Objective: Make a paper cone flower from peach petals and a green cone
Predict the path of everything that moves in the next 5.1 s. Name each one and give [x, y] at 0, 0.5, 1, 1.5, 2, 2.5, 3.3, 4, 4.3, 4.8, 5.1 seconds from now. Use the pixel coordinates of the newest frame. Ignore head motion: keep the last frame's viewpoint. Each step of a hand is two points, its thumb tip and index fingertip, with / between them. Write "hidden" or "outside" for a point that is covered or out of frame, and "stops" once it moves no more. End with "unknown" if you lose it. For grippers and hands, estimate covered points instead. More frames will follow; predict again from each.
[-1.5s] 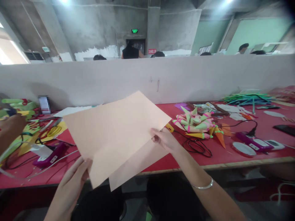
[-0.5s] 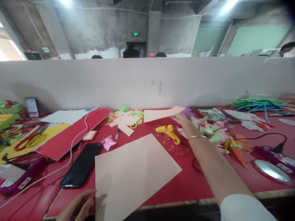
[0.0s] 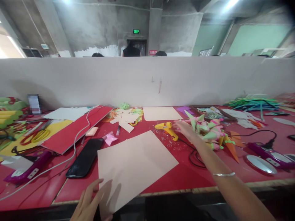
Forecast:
peach paper sheet: [134, 166] [135, 160] [145, 153] [151, 161] [157, 165] [154, 160] [152, 165] stops
black and white pen: [118, 130] [118, 130] [118, 130] [118, 130] [118, 130] [118, 130] [117, 131] [167, 150] [157, 161] [170, 195] [223, 183]
thin wooden stick: hidden hidden hidden [126, 159] [114, 166] [116, 148] [121, 157] [108, 154] [100, 162] stops
yellow glue gun: [167, 128] [173, 129] stops
left hand: [102, 209]/[110, 184] [102, 192]/[113, 179] [131, 173]/[143, 162] [124, 174]/[121, 157] [105, 182]/[111, 175] [111, 170]/[117, 153] [117, 174]/[120, 163] [112, 165]/[113, 158] [154, 184]/[155, 190] [157, 213]/[158, 210] [122, 205]/outside
right hand: [174, 123]/[172, 122] [177, 136]/[176, 132] [155, 180]/[152, 159] [169, 181]/[161, 171] [158, 187]/[151, 183] [140, 187]/[143, 184] [118, 132]/[116, 132] [159, 145]/[155, 143] [152, 177]/[144, 160] [144, 196]/[150, 218] [193, 170]/[194, 175]

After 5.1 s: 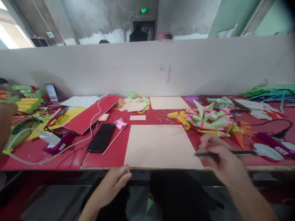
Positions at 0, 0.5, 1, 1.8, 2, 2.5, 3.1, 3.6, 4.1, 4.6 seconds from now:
peach paper sheet: [160, 145] [158, 143] [156, 143] [156, 143] [156, 144] [156, 143] [156, 143] [156, 143] [156, 143] [153, 144]
black and white pen: [224, 154] [169, 151] [157, 131] [144, 132] [145, 137] [148, 129] [151, 128] [148, 128] [146, 131] [163, 131]
left hand: [135, 169]/[131, 182] [129, 139]/[133, 135] [127, 144]/[131, 137] [127, 143]/[130, 137] [126, 144]/[129, 137] [127, 143]/[129, 136] [126, 144]/[129, 137] [126, 144]/[130, 137] [126, 143]/[129, 137] [126, 149]/[128, 141]
right hand: [197, 146]/[197, 149] [164, 150]/[164, 141] [152, 130]/[147, 137] [140, 129]/[140, 134] [141, 131]/[142, 140] [144, 125]/[143, 130] [146, 123]/[145, 127] [144, 126]/[143, 129] [143, 128]/[142, 131] [159, 131]/[156, 130]

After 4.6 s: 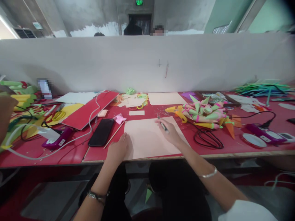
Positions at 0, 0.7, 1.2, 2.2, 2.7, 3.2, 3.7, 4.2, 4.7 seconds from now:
peach paper sheet: [152, 138] [153, 142] [152, 146] stops
black and white pen: [162, 125] [164, 131] [151, 129] [146, 132] [149, 124] [146, 129] [151, 127] [164, 122] [191, 160]
left hand: [126, 143]/[128, 136] [125, 145]/[126, 136] [130, 156]/[126, 148] [126, 147]/[126, 142] [126, 147]/[126, 142] [126, 147]/[126, 143] [126, 147]/[126, 142] [126, 148]/[126, 142] [125, 150]/[125, 145]
right hand: [158, 125]/[155, 124] [161, 137]/[159, 134] [147, 128]/[141, 130] [144, 128]/[143, 133] [146, 122]/[146, 125] [142, 127]/[141, 131] [149, 125]/[147, 127] [161, 121]/[159, 122] [181, 160]/[184, 160]

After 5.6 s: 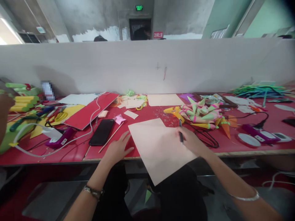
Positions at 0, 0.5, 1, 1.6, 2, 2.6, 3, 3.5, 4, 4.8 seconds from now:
peach paper sheet: [161, 146] [160, 142] [154, 146] [155, 146] [155, 147] [155, 147] [155, 146] [155, 146] [154, 146] [155, 140]
black and white pen: [181, 133] [178, 128] [161, 117] [142, 137] [143, 130] [141, 139] [142, 139] [144, 140] [152, 130] [166, 129]
left hand: [132, 146]/[131, 134] [128, 129]/[120, 120] [126, 148]/[127, 143] [128, 148]/[126, 141] [128, 148]/[126, 141] [127, 148]/[127, 141] [127, 148]/[126, 141] [127, 148]/[126, 141] [127, 149]/[126, 142] [125, 144]/[126, 136]
right hand: [183, 138]/[180, 137] [181, 131]/[178, 132] [162, 114]/[156, 117] [136, 135]/[139, 140] [139, 127]/[140, 132] [136, 135]/[139, 141] [137, 135]/[140, 141] [138, 137]/[142, 144] [149, 128]/[146, 131] [160, 129]/[155, 130]

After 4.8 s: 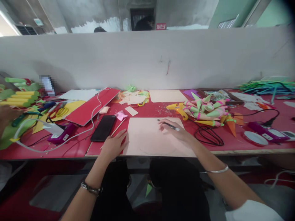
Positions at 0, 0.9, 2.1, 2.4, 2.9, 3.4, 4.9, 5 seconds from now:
peach paper sheet: [158, 136] [159, 136] [157, 136] [153, 141] stops
black and white pen: [170, 126] [153, 123] [176, 136] [173, 132] [154, 129] [147, 131] [152, 128] [148, 132]
left hand: [127, 140]/[128, 132] [126, 141]/[132, 134] [127, 144]/[131, 137] [126, 144]/[128, 139] [131, 146]/[131, 137] stops
right hand: [164, 126]/[158, 126] [149, 119]/[150, 124] [170, 140]/[171, 136] [169, 140]/[169, 135] [152, 128]/[149, 130] [144, 129]/[146, 133] [150, 127]/[151, 130] [146, 131]/[146, 134]

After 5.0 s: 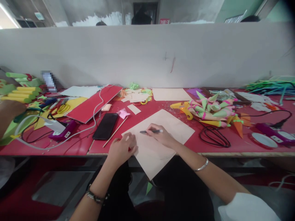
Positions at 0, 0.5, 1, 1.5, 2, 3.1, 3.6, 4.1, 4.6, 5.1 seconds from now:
peach paper sheet: [158, 141] [157, 141] [155, 145] [163, 142] [164, 141] [164, 141] [164, 141] [164, 141] [164, 141] [162, 136]
black and white pen: [152, 131] [176, 120] [168, 131] [168, 117] [156, 125] [157, 123] [156, 131] [157, 133] [160, 138] [188, 132]
left hand: [134, 146]/[134, 136] [135, 146]/[135, 137] [133, 139]/[133, 133] [144, 144]/[145, 135] [143, 145]/[143, 136] [139, 142]/[142, 136] [140, 142]/[141, 138] [140, 141]/[141, 138] [139, 142]/[141, 138] [138, 138]/[140, 132]
right hand: [149, 131]/[149, 134] [172, 121]/[169, 120] [164, 142]/[164, 135] [165, 114]/[159, 116] [153, 122]/[155, 126] [153, 120]/[155, 124] [152, 127]/[156, 132] [154, 130]/[158, 136] [156, 135]/[160, 141] [192, 129]/[181, 130]

